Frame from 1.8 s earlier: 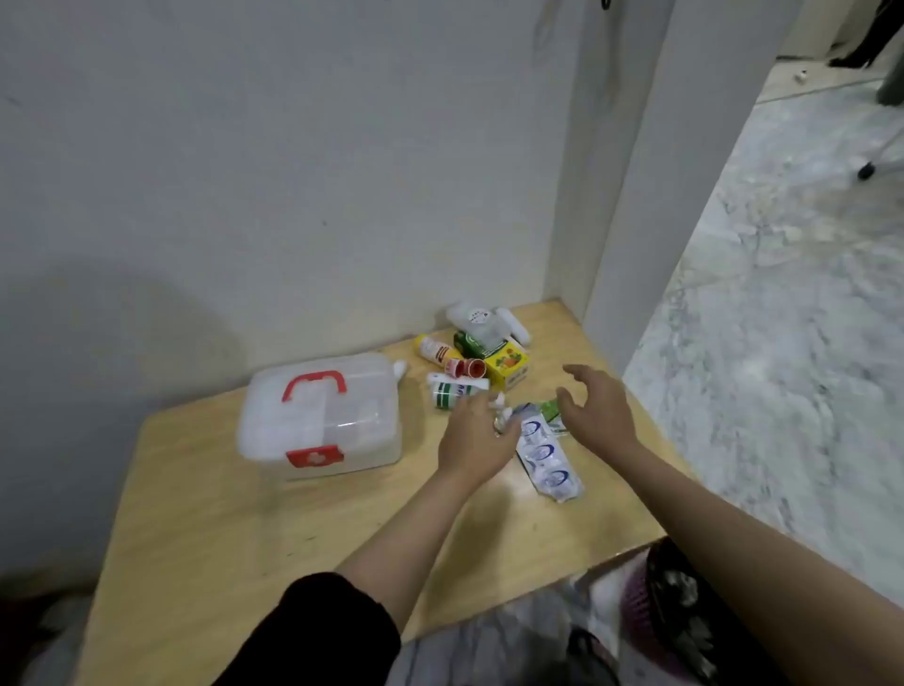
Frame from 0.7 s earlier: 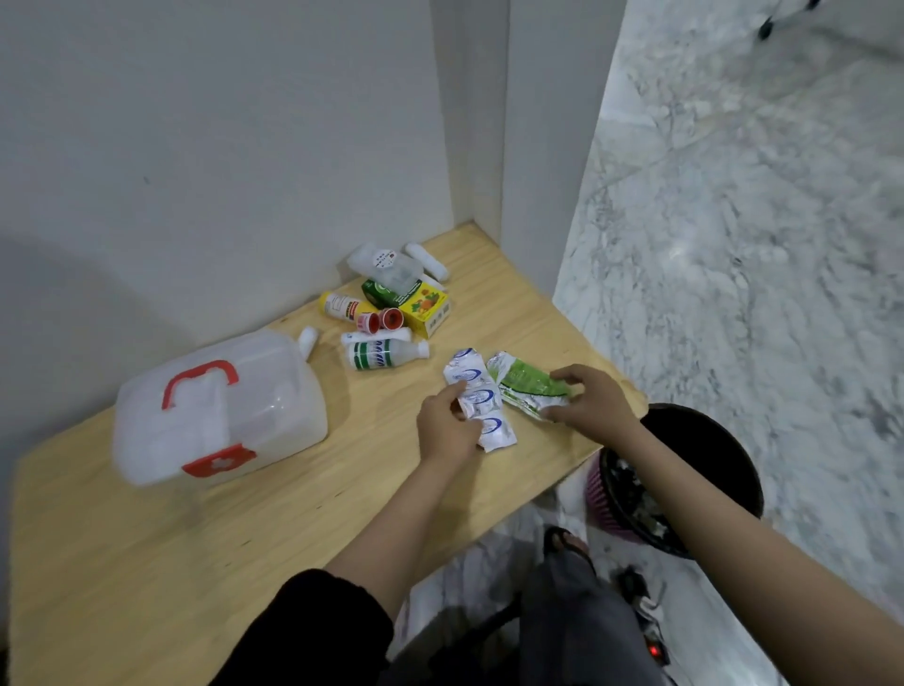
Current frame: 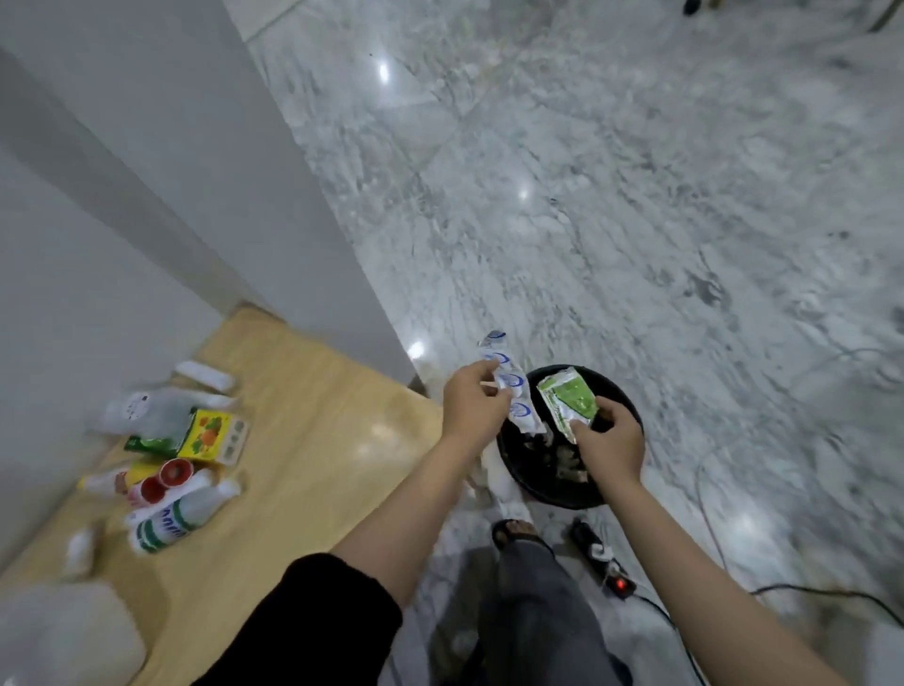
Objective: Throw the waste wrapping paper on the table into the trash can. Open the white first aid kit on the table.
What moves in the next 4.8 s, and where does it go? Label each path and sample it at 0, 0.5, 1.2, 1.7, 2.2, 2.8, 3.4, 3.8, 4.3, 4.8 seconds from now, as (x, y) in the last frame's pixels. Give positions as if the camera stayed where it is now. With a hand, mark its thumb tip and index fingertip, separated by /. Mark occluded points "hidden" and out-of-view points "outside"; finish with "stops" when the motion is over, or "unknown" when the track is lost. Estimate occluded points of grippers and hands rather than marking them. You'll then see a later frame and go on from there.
white and blue wrapper strip: (511, 385) (573, 433) (573, 433) hidden hidden hidden hidden hidden hidden hidden
green and white wrapper: (568, 400) (585, 392) hidden hidden hidden hidden hidden hidden hidden hidden
white first aid kit with red handle: (64, 639) (64, 639) (64, 639) (64, 639) (32, 659) (23, 670) (25, 683) outside (34, 667) outside
left hand: (505, 391)/(499, 365) (559, 391)/(544, 374) (322, 412)/(292, 377) outside outside outside outside outside outside outside
right hand: (574, 419)/(592, 400) (622, 413)/(641, 406) (374, 382)/(377, 357) outside outside outside outside outside outside outside

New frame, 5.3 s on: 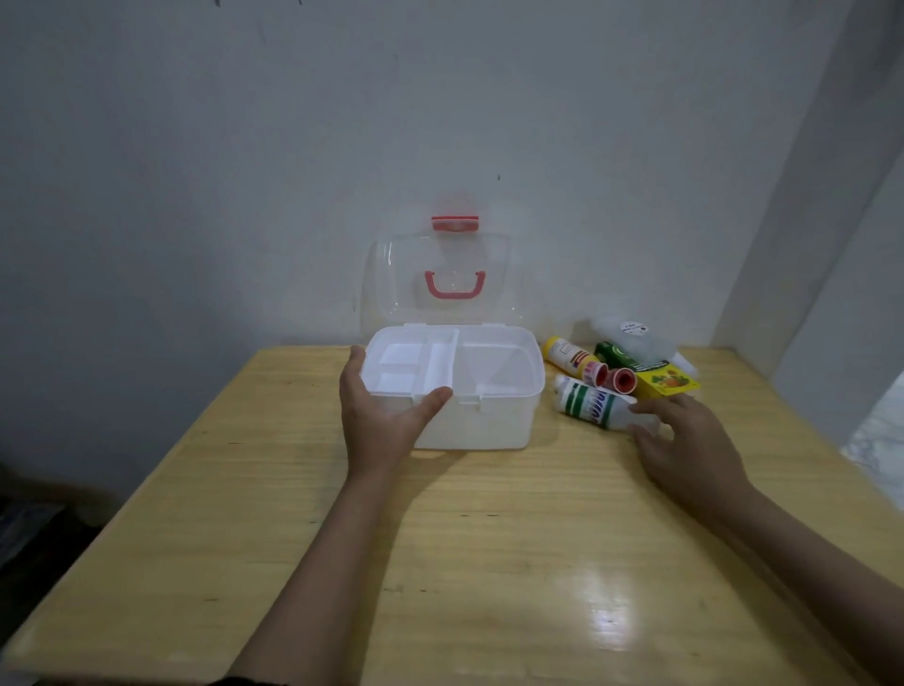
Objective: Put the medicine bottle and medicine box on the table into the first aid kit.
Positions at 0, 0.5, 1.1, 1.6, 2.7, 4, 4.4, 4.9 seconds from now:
white bottle with green label: (602, 407) (602, 400) (503, 365) (475, 376) stops
yellow and green medicine box: (655, 378) (655, 378) (655, 378) (655, 378) (663, 366) (492, 362) (494, 379) (494, 379)
left hand: (446, 391)/(361, 348) (428, 390)/(360, 352) stops
right hand: (636, 434)/(632, 413) (635, 410)/(638, 398) (513, 340)/(517, 319) (474, 366)/(471, 350) (682, 339)/(684, 337) (501, 345)/(507, 343) (525, 327)/(514, 325) (634, 368)/(630, 356)

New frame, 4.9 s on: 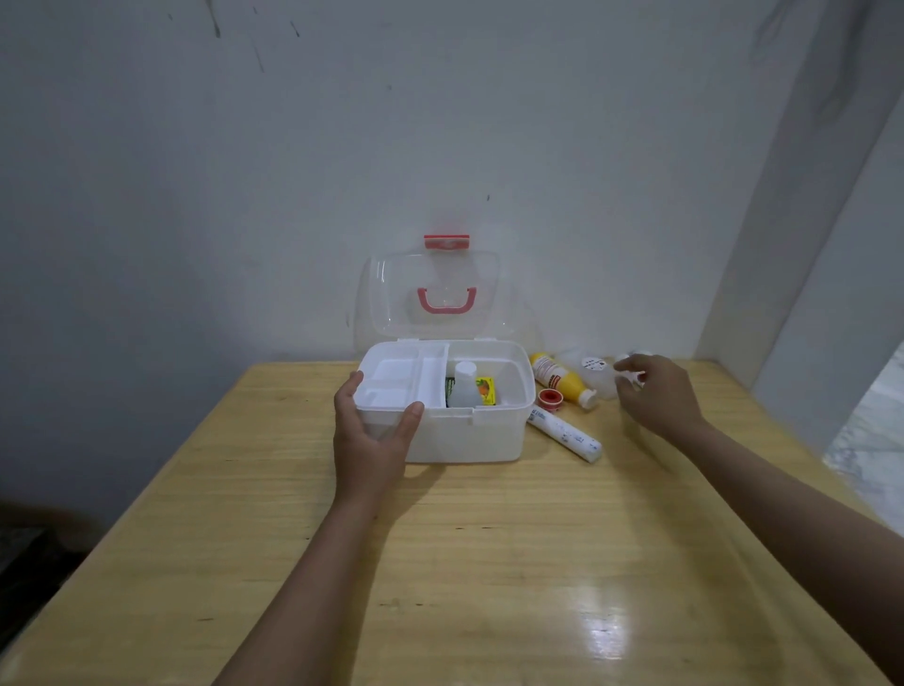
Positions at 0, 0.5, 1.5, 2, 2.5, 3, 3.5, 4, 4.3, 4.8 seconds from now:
clear plastic bottle: (593, 371) (598, 375) (479, 371) (474, 382) (474, 382) (474, 382) (474, 382) hidden hidden hidden
pair of white wrapped tubes: (634, 372) (634, 372) (634, 372) (634, 372) (634, 372) (658, 372) (651, 350) (547, 349) (517, 358) (511, 372)
right hand: (622, 380)/(617, 368) (600, 400)/(616, 391) (490, 369)/(497, 359) (492, 366)/(486, 349) (643, 390)/(656, 383) (660, 401)/(662, 392) (656, 373)/(658, 360) (572, 337)/(554, 331) (544, 347)/(524, 345) (521, 368)/(507, 363)

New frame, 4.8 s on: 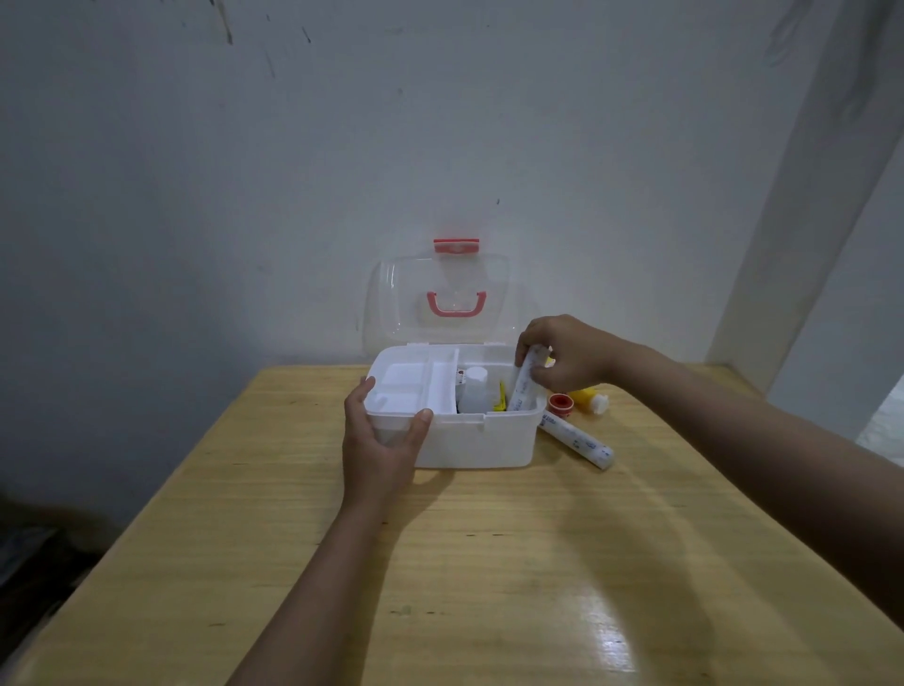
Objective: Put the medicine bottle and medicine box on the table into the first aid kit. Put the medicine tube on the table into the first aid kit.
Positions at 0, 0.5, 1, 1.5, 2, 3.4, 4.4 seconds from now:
yellow bottle with white cap: (585, 397) (585, 397) (585, 397) (575, 380) (596, 344) (516, 392) (516, 392)
long white wrapped tube: (576, 440) (576, 440) (576, 440) (576, 440) (576, 440) (574, 437) (439, 380)
left hand: (429, 411)/(377, 376) (428, 412)/(376, 376) (433, 410)/(379, 372) (430, 409)/(378, 373) (430, 410)/(379, 373) (430, 413)/(377, 377) (390, 403)/(368, 365)
right hand: (532, 373)/(518, 368) (522, 359)/(522, 354) (542, 341)/(545, 328) (601, 404)/(588, 401) (630, 331)/(626, 322) (594, 463)/(591, 449) (430, 376)/(439, 363)

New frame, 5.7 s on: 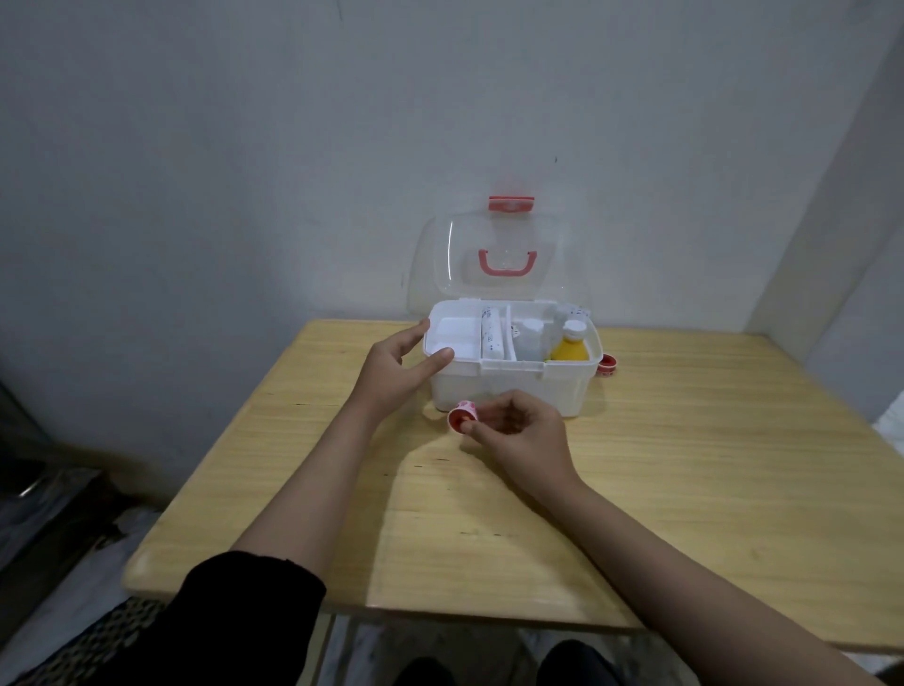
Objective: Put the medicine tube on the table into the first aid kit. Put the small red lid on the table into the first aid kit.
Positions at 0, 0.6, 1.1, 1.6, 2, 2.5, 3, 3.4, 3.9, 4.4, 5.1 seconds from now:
white first aid kit with red handle: (511, 356) (511, 356) (511, 356) (511, 356) (511, 356) (511, 356) (511, 356) (511, 356) (508, 357) (453, 356) (440, 354)
small red and white cap-like spool: (462, 417) (646, 400) (629, 387) (602, 379) (604, 384) (613, 300) (462, 304) (444, 323) (378, 323) stops
small red and white cap-like spool: (606, 365) (606, 365) (606, 365) (607, 364) (629, 382) (640, 302) (482, 296) (443, 305) (398, 314) stops
small white bottle-like roll: hidden hidden hidden hidden hidden hidden hidden hidden hidden (572, 342) (553, 353)
left hand: (448, 353)/(430, 320) (448, 350)/(428, 319) (446, 351)/(429, 320) (446, 351)/(431, 317) (445, 353)/(430, 318) (448, 354)/(429, 321) (452, 355)/(431, 326) (452, 354)/(440, 326) (451, 354)/(442, 333) (387, 351)/(372, 328) (372, 350)/(359, 328)
right hand: (462, 425)/(476, 420) (655, 395)/(653, 386) (618, 390)/(623, 378) (596, 393)/(601, 375) (604, 395)/(611, 386) (607, 309)/(622, 305) (453, 309)/(469, 305) (452, 311)/(451, 303) (579, 309)/(569, 330) (528, 306)/(521, 306) (552, 356)/(550, 346)

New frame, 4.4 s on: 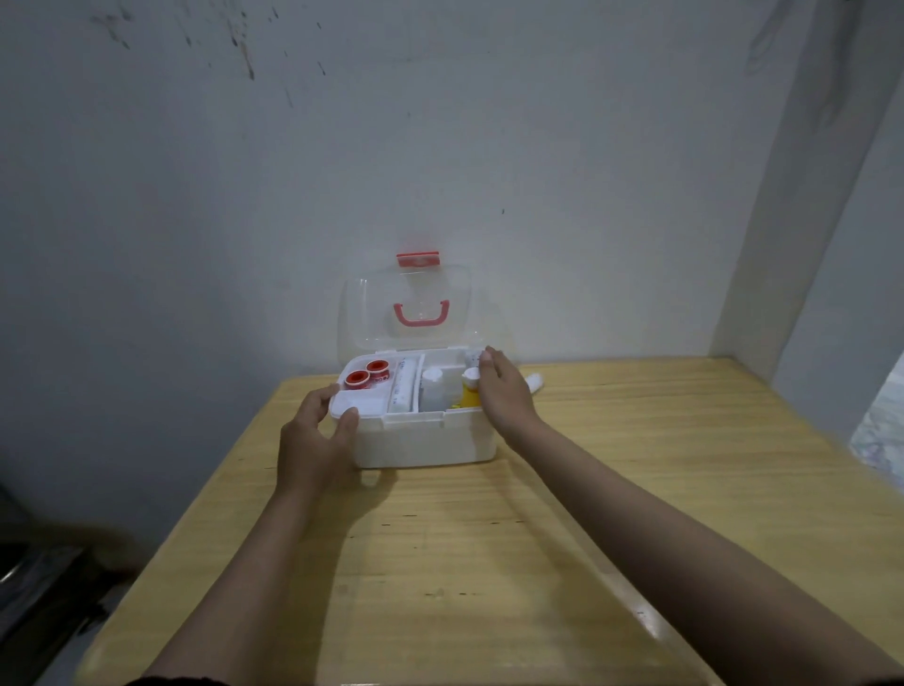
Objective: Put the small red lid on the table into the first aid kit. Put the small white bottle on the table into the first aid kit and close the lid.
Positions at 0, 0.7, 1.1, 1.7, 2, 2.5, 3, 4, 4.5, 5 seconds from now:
small white bottle-like roll: (533, 383) (521, 394) (520, 388) (517, 389) (460, 330) (344, 404) (350, 407) hidden hidden hidden
left hand: (350, 408)/(336, 386) (335, 409)/(323, 387) (333, 412)/(321, 387) (336, 411)/(322, 386) (338, 410)/(322, 384) (338, 412)/(327, 387) (337, 413)/(324, 385) (349, 403)/(315, 352) (347, 394)/(346, 375) (346, 396)/(344, 374)
right hand: (485, 353)/(482, 351) (520, 397)/(519, 386) (527, 387)/(516, 380) (513, 391)/(515, 386) (457, 338)/(467, 327) (349, 401)/(353, 390) (439, 306)/(472, 277) (438, 387)/(449, 358) (411, 381)/(410, 353) (399, 421)/(409, 374)

